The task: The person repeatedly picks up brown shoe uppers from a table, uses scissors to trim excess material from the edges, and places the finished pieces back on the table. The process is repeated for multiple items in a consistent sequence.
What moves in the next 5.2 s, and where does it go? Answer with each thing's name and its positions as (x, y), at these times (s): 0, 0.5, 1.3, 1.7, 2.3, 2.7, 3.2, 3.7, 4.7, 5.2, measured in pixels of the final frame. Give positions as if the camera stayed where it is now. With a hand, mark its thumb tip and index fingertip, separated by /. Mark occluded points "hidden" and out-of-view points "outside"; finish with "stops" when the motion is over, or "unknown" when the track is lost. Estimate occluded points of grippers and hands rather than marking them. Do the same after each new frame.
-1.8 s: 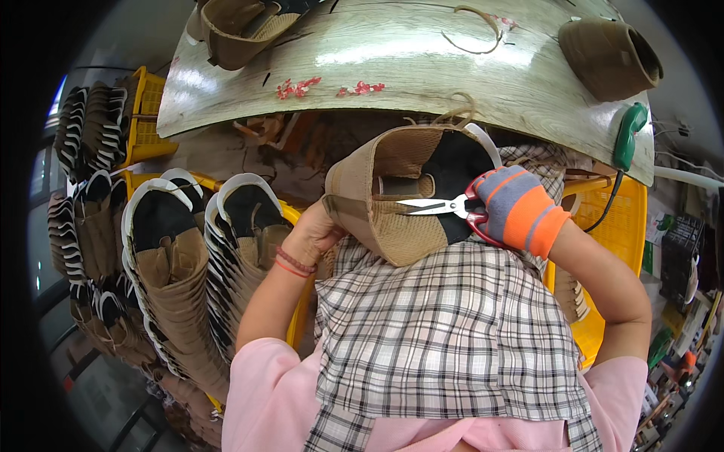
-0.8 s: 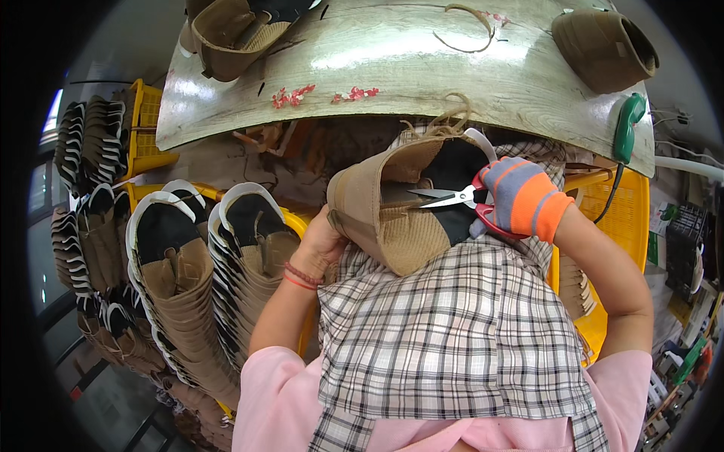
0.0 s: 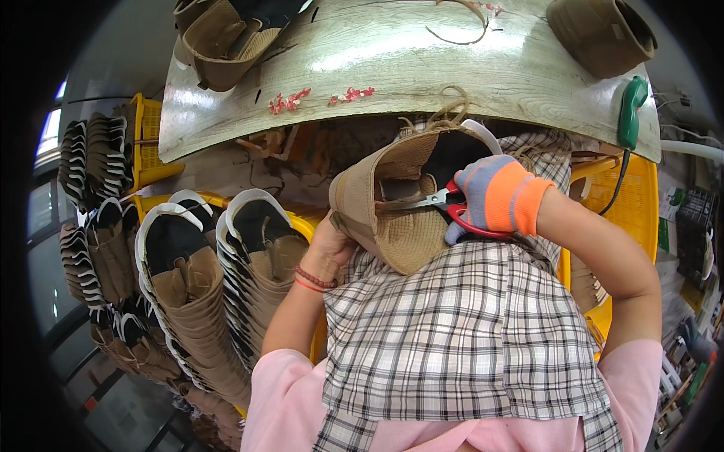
red-handled scissors: (439, 199) (425, 201) (430, 173) (427, 169) (469, 184) (470, 173) (498, 187) (506, 166) (531, 161) (513, 169)
brown shoe upper: (402, 197) (398, 196) (398, 187) (396, 187) (408, 172) (406, 169) (342, 160) (629, 18) (600, 16) (600, 16)
brown shoe upper: (232, 41) (232, 41) (232, 41) (232, 41) (232, 41) (232, 41) (232, 41) (232, 41) (303, 40) (435, 194)
left hand: (366, 213)/(367, 198) (367, 219)/(366, 201) (337, 165)/(345, 156) (336, 163)/(344, 150) (370, 153)/(377, 142) (369, 147)/(375, 135) (326, 137)/(335, 106) unknown
right hand: (451, 226)/(471, 194) (436, 241)/(470, 205) (426, 178)/(478, 207) (413, 186)/(468, 200) (480, 169)/(496, 229) (480, 158)/(498, 214) (504, 204)/(500, 220) (529, 176)/(488, 209) (556, 171)/(511, 192) (516, 196)/(527, 177)

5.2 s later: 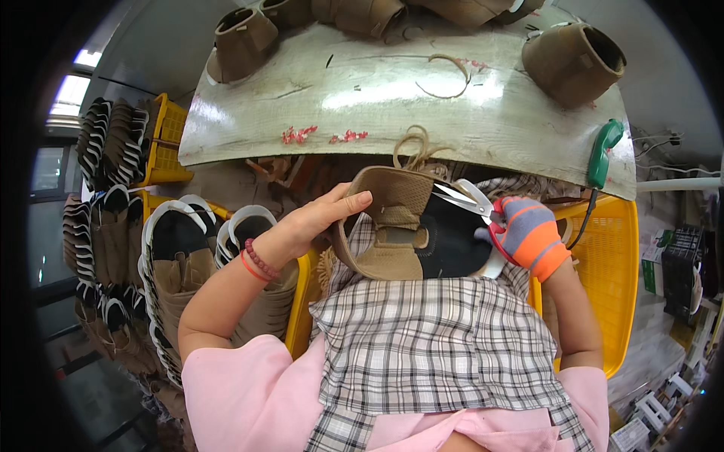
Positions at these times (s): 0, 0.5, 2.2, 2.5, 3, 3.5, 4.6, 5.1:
red-handled scissors: (484, 208) (465, 215) (454, 201) (430, 194) (430, 194) (424, 228) (438, 218) (442, 234)
brown shoe upper: (409, 224) (401, 210) (397, 209) (396, 208) (395, 211) (387, 222) (386, 227) (388, 228)
left hand: (362, 188)/(367, 186) (357, 200)/(372, 192) (358, 187)/(373, 178) (362, 180)/(379, 168) (364, 183)/(380, 171) (349, 237)/(349, 234) (352, 245)/(356, 235) (354, 240)/(358, 231)
right hand: (485, 232)/(497, 215) (475, 227)/(480, 209) (464, 211)/(469, 194) (447, 203)/(451, 186) (448, 196)/(451, 181) (439, 236)/(441, 219) (450, 229)/(454, 215) (456, 240)/(458, 226)

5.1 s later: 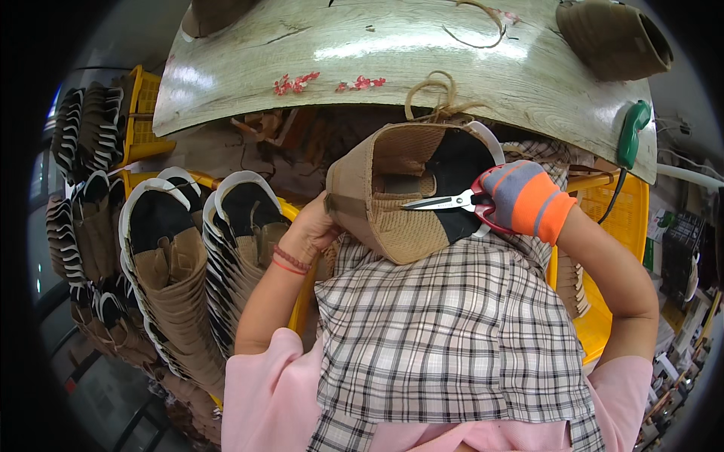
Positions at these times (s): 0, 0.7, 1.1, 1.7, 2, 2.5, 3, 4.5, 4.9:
red-handled scissors: (464, 200) (464, 205) (464, 191) (453, 198) (429, 199) (422, 200) (451, 180) (469, 183) (469, 165)
brown shoe upper: (402, 192) (402, 193) (402, 196) (400, 198) (395, 195) (389, 196) (396, 188) (403, 168) (406, 159)
left hand: (362, 206)/(366, 195) (362, 209)/(361, 196) (363, 211)/(361, 194) (362, 213)/(360, 196) (359, 212)/(360, 196) (359, 214)/(358, 192) (347, 174)/(353, 162) (379, 147)/(383, 135) (381, 138)/(383, 125)
right hand: (480, 208)/(481, 192) (478, 212)/(484, 197) (479, 204)/(486, 182) (462, 230)/(486, 198) (438, 240)/(469, 200) (428, 236)/(467, 209) (447, 193)/(492, 215) (486, 169)/(495, 230) (489, 154)/(490, 208)

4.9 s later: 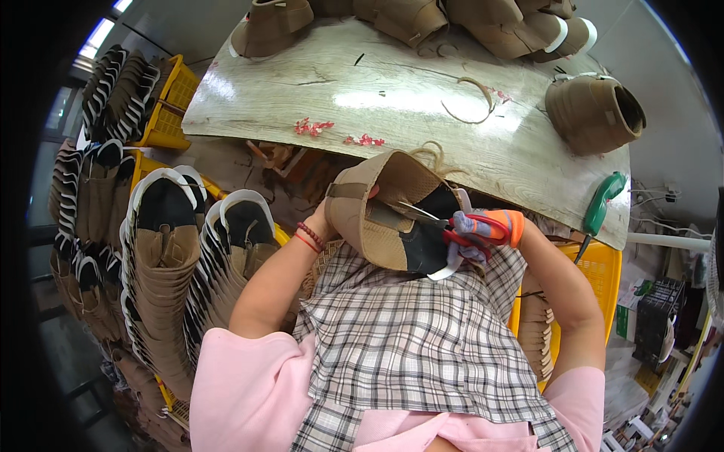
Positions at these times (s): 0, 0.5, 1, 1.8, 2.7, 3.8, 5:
red-handled scissors: (441, 223) (465, 242) (478, 227) (490, 228) (516, 211) (442, 213) (418, 202)
brown shoe upper: (391, 212) (377, 224) (579, 55) (604, 116) stops
brown shoe upper: hidden outside outside outside (302, 125) (385, 219) (383, 217)
left hand: (373, 190)/(377, 178) (355, 180)/(372, 162) (575, 27)/(608, 43) unknown
right hand: (458, 214)/(456, 263) (470, 257)/(464, 266) (500, 241)/(454, 261) (510, 243)/(460, 258) (504, 229)/(521, 217) (463, 222)/(461, 198) (439, 208)/(443, 195)

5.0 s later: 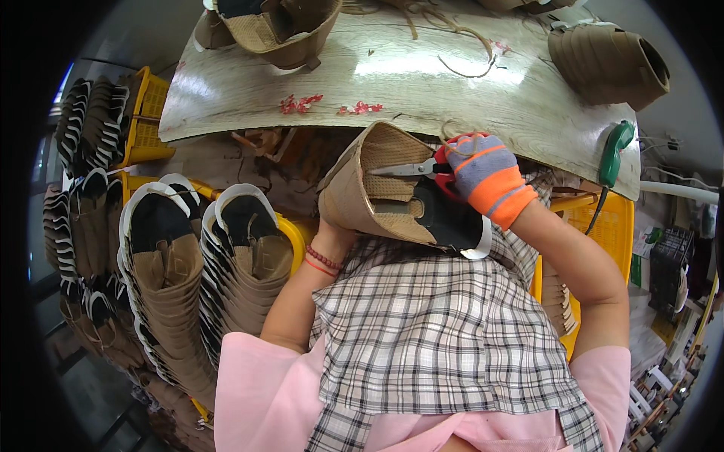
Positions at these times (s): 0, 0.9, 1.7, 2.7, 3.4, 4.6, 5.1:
red-handled scissors: (428, 167) (423, 212) (446, 203) (462, 216) (450, 217) (424, 218) (426, 196)
brown shoe upper: (390, 188) (382, 211) (386, 211) (395, 217) (393, 218) (389, 217) (392, 205)
left hand: (344, 168)/(359, 161) (348, 232)/(352, 224) (350, 229)/(354, 216) (362, 230)/(366, 213) (362, 233)/(366, 216) (359, 230)/(359, 212) (335, 173)/(351, 167)
right hand: (451, 171)/(454, 157) (446, 225)/(447, 205) (457, 215)/(462, 197) (471, 242)/(485, 211) (457, 252)/(482, 219) (442, 240)/(460, 225) (429, 207)/(465, 234)

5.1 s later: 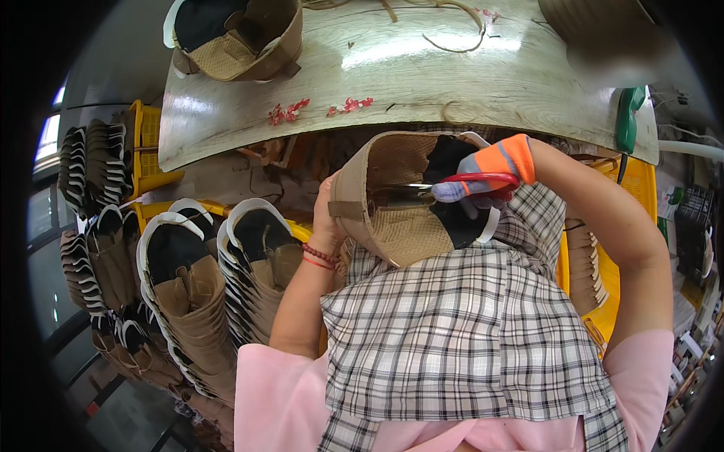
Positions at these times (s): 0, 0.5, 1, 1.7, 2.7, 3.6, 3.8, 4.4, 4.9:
red-handled scissors: (434, 186) (423, 184) (463, 193) (474, 190) (509, 169) (530, 164) (532, 165) (502, 189) (480, 183)
brown shoe upper: (403, 198) (399, 199) (409, 188) (411, 190) hidden (613, 13) stops
brown shoe upper: (235, 37) (235, 37) (235, 37) (235, 37) (235, 37) (222, 23) (236, 19) (424, 196) (411, 193)
left hand: (338, 175)/(354, 166) (342, 174)/(352, 166) (366, 165)/(370, 154) (366, 165)/(377, 152) unknown
right hand: (437, 199)/(481, 220) (417, 202)/(470, 210) (470, 191)/(487, 233) (482, 214)/(497, 202) (532, 190)/(492, 209) (548, 177)/(505, 193) (548, 176)/(507, 192) (511, 200)/(514, 182) (500, 192)/(501, 170)

